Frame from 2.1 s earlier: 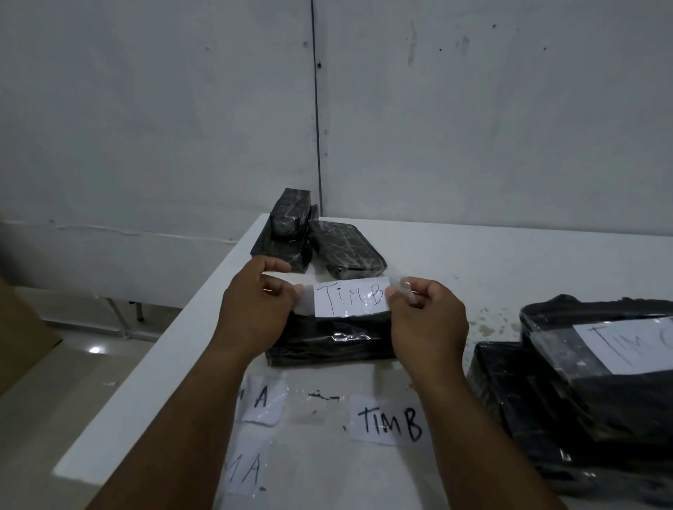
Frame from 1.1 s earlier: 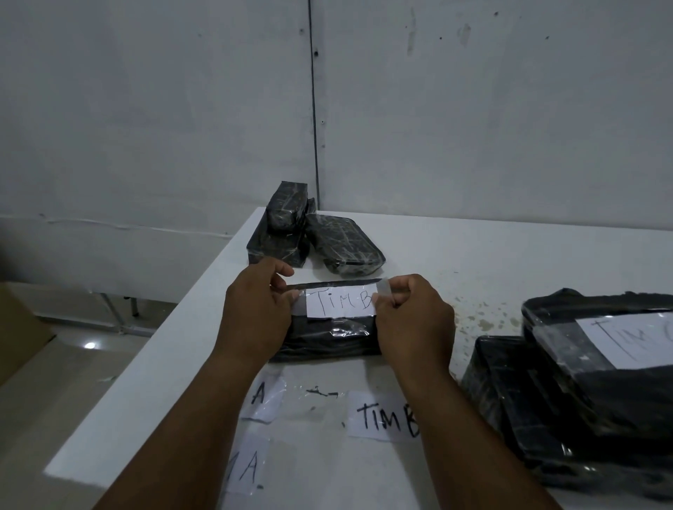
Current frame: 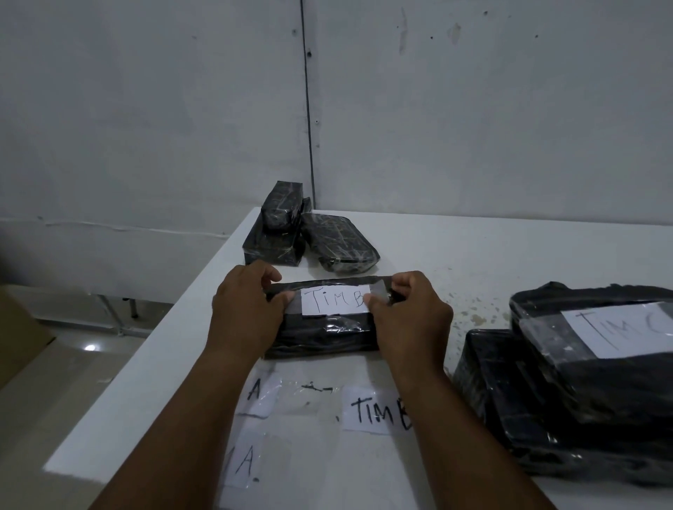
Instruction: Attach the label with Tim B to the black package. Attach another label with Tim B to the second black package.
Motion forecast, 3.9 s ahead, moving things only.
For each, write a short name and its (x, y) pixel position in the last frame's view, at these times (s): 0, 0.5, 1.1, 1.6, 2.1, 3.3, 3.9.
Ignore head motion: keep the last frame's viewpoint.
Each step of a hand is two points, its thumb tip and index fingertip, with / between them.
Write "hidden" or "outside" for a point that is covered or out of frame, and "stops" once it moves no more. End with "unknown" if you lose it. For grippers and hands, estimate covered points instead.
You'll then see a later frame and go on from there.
left hand: (290, 293)/(278, 281) (314, 303)/(312, 282) (316, 321)/(312, 295) (320, 323)/(312, 287) (319, 321)/(290, 288) (367, 389)/(370, 362) (380, 402)/(381, 379)
right hand: (366, 292)/(390, 280) (373, 291)/(386, 274) (338, 321)/(349, 294) (335, 319)/(366, 274) (340, 317)/(392, 285) (378, 383)/(377, 353) (378, 407)/(381, 380)

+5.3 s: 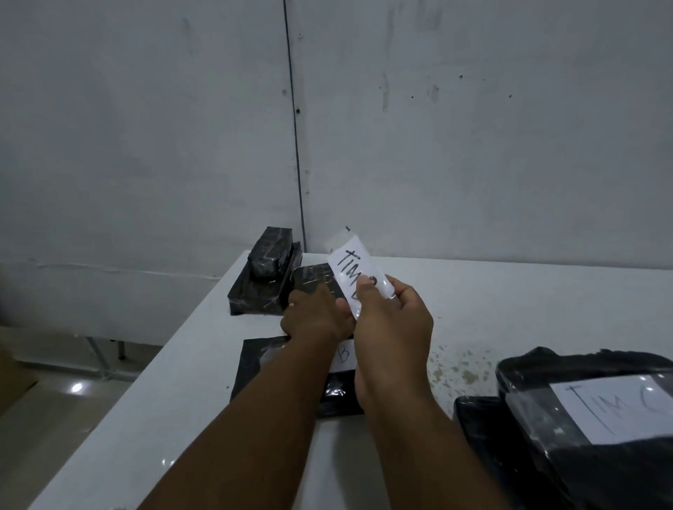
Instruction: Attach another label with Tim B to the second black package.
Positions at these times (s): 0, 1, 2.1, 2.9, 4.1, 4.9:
Tim B label with bold writing: (357, 273) (322, 334) outside outside outside outside
flat rounded black package: (319, 289) (289, 417) outside stops
left hand: (348, 304)/(324, 296) (316, 506)/(280, 388) (264, 499)/(258, 505) outside outside outside/(328, 487)
right hand: (366, 272)/(375, 272) (348, 306)/(398, 286) (352, 488)/(386, 442) (387, 475)/(378, 448) (371, 493)/(384, 460) (366, 507)/(379, 479)

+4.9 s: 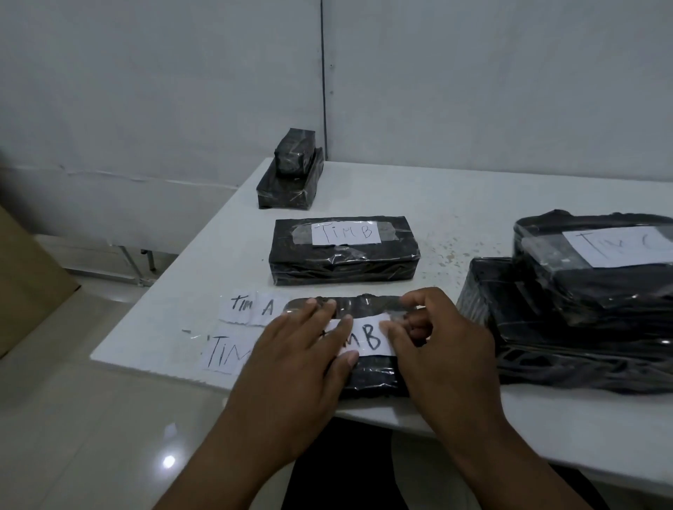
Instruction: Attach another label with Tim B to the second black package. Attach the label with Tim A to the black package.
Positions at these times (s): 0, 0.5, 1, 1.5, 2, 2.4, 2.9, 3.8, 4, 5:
Tim B label with thin writing: (345, 232) (345, 232) (345, 232) (345, 232) (345, 232) (345, 232) (340, 207) (367, 274) (376, 273) (368, 266)
long rectangular black package: (344, 250) (344, 250) (344, 250) (344, 250) (344, 250) (342, 250) (332, 231) (359, 293) (377, 295) (361, 303)
Tim A label with large writing: (229, 353) (229, 353) (229, 353) (229, 353) (229, 353) (229, 353) (229, 353) hidden hidden (196, 355)
left hand: (351, 349)/(354, 313) (339, 352)/(355, 306) (340, 351)/(317, 294) (340, 352)/(315, 302) (310, 315)/(284, 280) (304, 242)/(287, 236) (282, 208)/(257, 193) (302, 304)/(292, 275) (251, 275)/(255, 260) (216, 324)/(212, 334)
right hand: (385, 324)/(398, 303) (353, 354)/(351, 321) (356, 362)/(400, 301) (359, 360)/(397, 310) (351, 331)/(404, 279) (360, 249)/(397, 231) (368, 225)/(390, 217) (377, 317)/(394, 278) (310, 331)/(305, 276) (229, 316)/(248, 312)

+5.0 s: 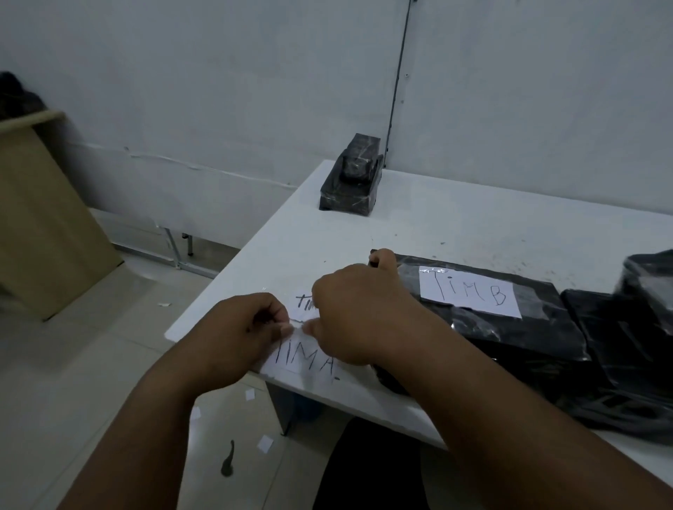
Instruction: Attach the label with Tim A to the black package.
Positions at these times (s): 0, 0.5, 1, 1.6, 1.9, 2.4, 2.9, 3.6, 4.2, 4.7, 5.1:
Tim A label with large writing: (302, 354) (297, 280) (356, 140) (414, 121) (422, 122) (449, 113) (517, 86) (511, 222) (502, 226) (484, 250) (485, 253)
small black block package: (361, 158) (361, 158) (361, 158) (359, 175) (360, 169) (371, 161) (408, 218) (442, 289) stops
left hand: (287, 321)/(283, 331) (259, 264)/(256, 258) (257, 163)/(240, 152) (373, 185)/(358, 163) (382, 180)/(349, 156) (372, 168)/(371, 158) (387, 242)/(371, 172) (448, 276)/(411, 206) (396, 202)/(394, 229) (390, 220)/(388, 248) (388, 223)/(385, 251)
right hand: (306, 315)/(325, 314) (298, 278)/(323, 286) (380, 148)/(383, 152) (428, 145)/(423, 145) (437, 147)/(433, 148) (462, 139)/(460, 139) (559, 100)/(541, 116) (539, 222)/(538, 222) (550, 218)/(542, 245) (531, 241)/(538, 244) (534, 243)/(543, 247)

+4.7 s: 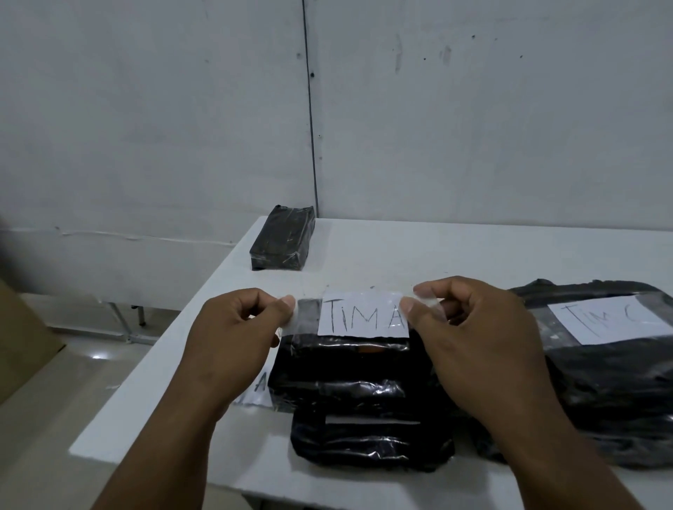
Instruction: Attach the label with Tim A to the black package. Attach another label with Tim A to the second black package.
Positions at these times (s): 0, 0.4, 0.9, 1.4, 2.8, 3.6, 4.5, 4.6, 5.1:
Tim A label with large writing: (364, 314) (366, 316) (369, 323) (368, 324) (379, 329) (378, 324) stops
Tim A label with small writing: (256, 386) (256, 386) (256, 386) (256, 386) (256, 386) (256, 386) (248, 385) (248, 386) (237, 390)
left hand: (286, 292)/(287, 320) (284, 295)/(284, 323) (285, 306)/(284, 339) (298, 314)/(289, 318) (370, 326)/(364, 280) (349, 330)/(349, 267) (248, 366)/(244, 356) (247, 365)/(246, 360) (241, 360)/(246, 360)
right hand: (408, 297)/(416, 298) (411, 298)/(421, 299) (410, 305)/(420, 305) (406, 309)/(415, 304) (408, 317)/(410, 286) (396, 335)/(408, 287) (241, 334)/(241, 324) (244, 333)/(243, 329) (227, 326)/(247, 319)

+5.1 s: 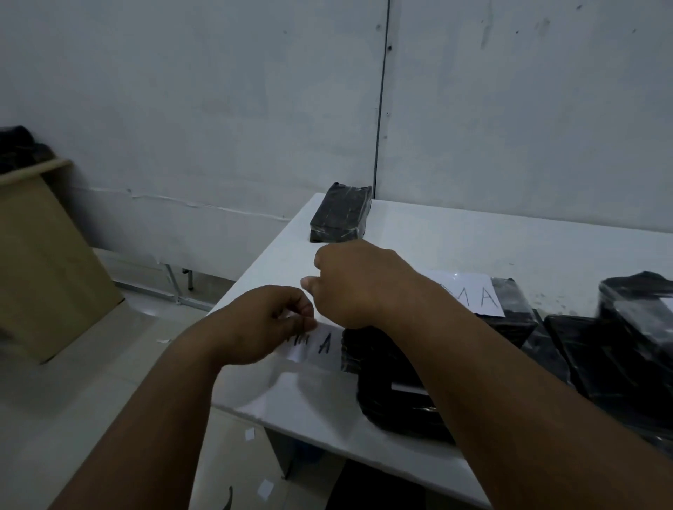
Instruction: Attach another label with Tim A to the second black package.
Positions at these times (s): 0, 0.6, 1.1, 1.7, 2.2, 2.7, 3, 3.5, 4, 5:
Tim A label with small writing: (311, 343) (307, 324) (276, 262) (384, 162) (389, 180) (411, 157) (455, 125) (517, 158) (500, 212) (499, 193)
medium black box package: (341, 213) (341, 213) (341, 213) (341, 213) (339, 217) (360, 220) (379, 198) (471, 252) (484, 283) (494, 280)
left hand: (309, 319)/(313, 320) (300, 296)/(300, 309) (270, 242)/(267, 240) (315, 188)/(297, 180) (354, 231)/(326, 223) (360, 236)/(332, 211) (356, 226)/(333, 171) (386, 275)/(382, 185) (393, 303)/(404, 218) (388, 168)/(389, 193)
right hand: (305, 282)/(321, 279) (328, 326)/(333, 297) (293, 240)/(308, 250) (403, 155)/(410, 176) (400, 177)/(405, 187) (424, 150)/(426, 169) (476, 109)/(474, 136) (535, 115)/(530, 155) (528, 172)/(516, 199) (548, 174)/(548, 175)

